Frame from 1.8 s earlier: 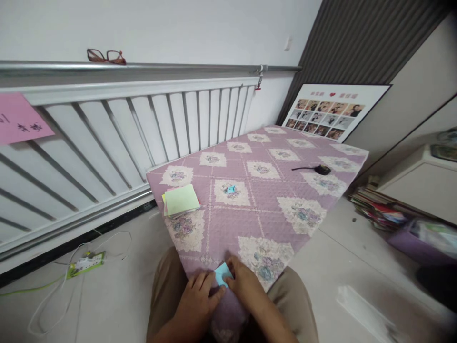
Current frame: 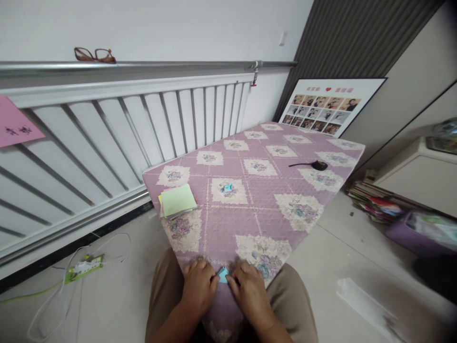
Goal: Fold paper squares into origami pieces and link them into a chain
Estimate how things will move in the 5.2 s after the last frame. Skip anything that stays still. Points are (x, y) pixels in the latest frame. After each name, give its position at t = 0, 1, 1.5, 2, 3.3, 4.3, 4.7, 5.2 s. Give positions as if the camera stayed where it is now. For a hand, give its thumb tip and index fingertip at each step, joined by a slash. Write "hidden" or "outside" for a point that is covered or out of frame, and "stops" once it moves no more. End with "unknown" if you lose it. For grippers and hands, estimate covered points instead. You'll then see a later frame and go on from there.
blue origami paper piece: (223, 275) (225, 278) (223, 274) (223, 276) (222, 271) (226, 291) (225, 291) (224, 283)
left hand: (215, 275)/(214, 279) (217, 278)/(226, 270) (216, 278)/(223, 272) (215, 278)/(218, 276) (218, 268)/(220, 273) (225, 288)/(217, 293) (222, 292)/(216, 295) (217, 276)/(217, 289)
right hand: (231, 275)/(233, 282) (233, 277)/(235, 281) (227, 288)/(220, 281) (236, 287)/(229, 280) (226, 270)/(225, 277) (229, 283)/(227, 288) (225, 279)/(228, 284) (231, 284)/(223, 291)

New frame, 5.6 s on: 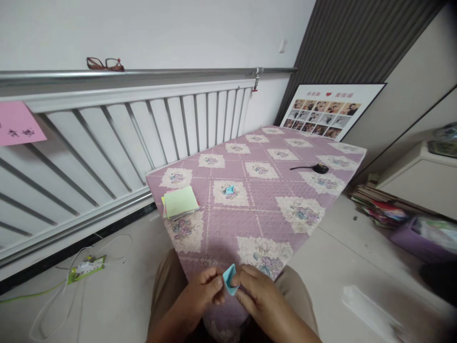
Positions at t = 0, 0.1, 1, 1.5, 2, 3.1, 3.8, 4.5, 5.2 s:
left hand: (224, 275)/(227, 283) (222, 272)/(225, 265) (231, 284)/(229, 285) (230, 285)/(231, 289) (226, 290)/(227, 293) (219, 274)/(222, 278) (222, 283)/(220, 286) (221, 295)/(228, 282) (220, 280)/(222, 276)
right hand: (232, 288)/(230, 295) (234, 288)/(232, 292) (233, 272)/(235, 270) (232, 267)/(236, 280) (229, 273)/(231, 281) (237, 279)/(232, 281) (235, 284)/(233, 290) (239, 294)/(229, 283) (236, 280)/(232, 276)

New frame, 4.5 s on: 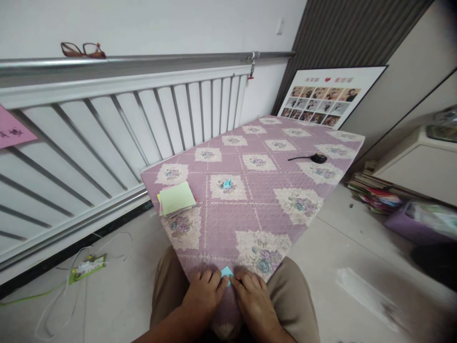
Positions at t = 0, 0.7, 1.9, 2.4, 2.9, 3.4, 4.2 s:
left hand: (220, 291)/(227, 278) (220, 276)/(221, 272) (223, 279)/(222, 283) (220, 279)/(222, 284) (220, 275)/(218, 281) (219, 272)/(219, 273) (219, 280)/(221, 276)
right hand: (238, 289)/(228, 279) (235, 276)/(231, 272) (230, 279)/(230, 283) (232, 278)/(233, 282) (231, 273)/(236, 279) (230, 272)/(234, 277) (233, 280)/(231, 278)

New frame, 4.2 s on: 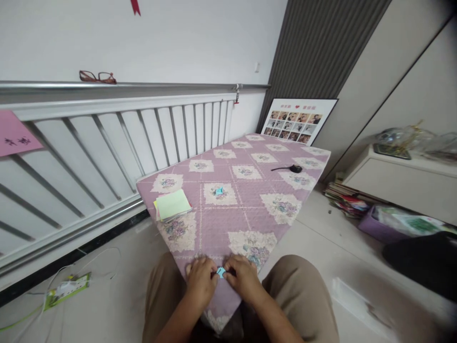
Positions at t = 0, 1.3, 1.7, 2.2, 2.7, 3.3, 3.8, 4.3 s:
blue origami paper piece: (221, 272) (222, 277) (222, 268) (222, 268) (222, 269) (216, 269) (222, 269) (223, 257)
left hand: (214, 275)/(216, 271) (215, 275)/(218, 281) (211, 271)/(213, 271) (211, 271)/(213, 268) (212, 275)/(219, 270) (210, 274)/(217, 264) (212, 274)/(218, 264) (201, 245)/(207, 237)
right hand: (227, 273)/(225, 271) (225, 275)/(228, 282) (231, 266)/(231, 272) (231, 266)/(231, 272) (231, 271)/(225, 266) (224, 264)/(215, 262) (232, 269)/(226, 266) (229, 253)/(227, 258)

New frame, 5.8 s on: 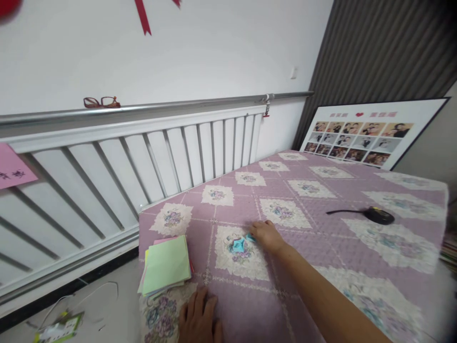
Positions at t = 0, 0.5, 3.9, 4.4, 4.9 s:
light green paper square: (166, 264) (166, 264) (167, 257) (168, 261) (174, 275)
left hand: (212, 324)/(215, 299) (212, 324)/(215, 299) (165, 269)/(163, 263) (164, 269)/(163, 260) (167, 292)/(170, 293)

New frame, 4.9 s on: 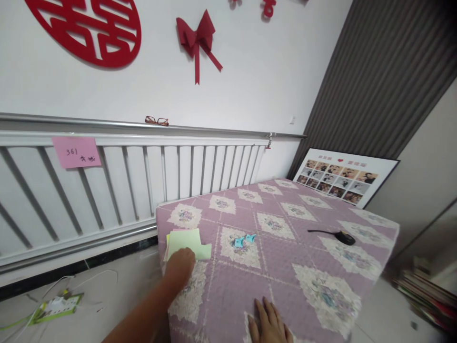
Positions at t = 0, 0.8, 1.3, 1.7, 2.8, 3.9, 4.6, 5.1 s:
light green paper square: (196, 251) (216, 289) (231, 302) (236, 303) (245, 298) outside outside outside
light green paper square: hidden hidden (227, 289) (229, 288) (187, 245) (185, 248) stops
left hand: (192, 260)/(192, 263) (214, 309)/(217, 312) (214, 314)/(222, 303) (206, 307)/(214, 296) (168, 256)/(178, 250) outside outside outside
right hand: (254, 317)/(257, 301) (249, 327)/(246, 300) (247, 328)/(242, 328) (249, 324)/(249, 326) (263, 319)/(264, 315) outside outside/(251, 332) outside/(256, 332)

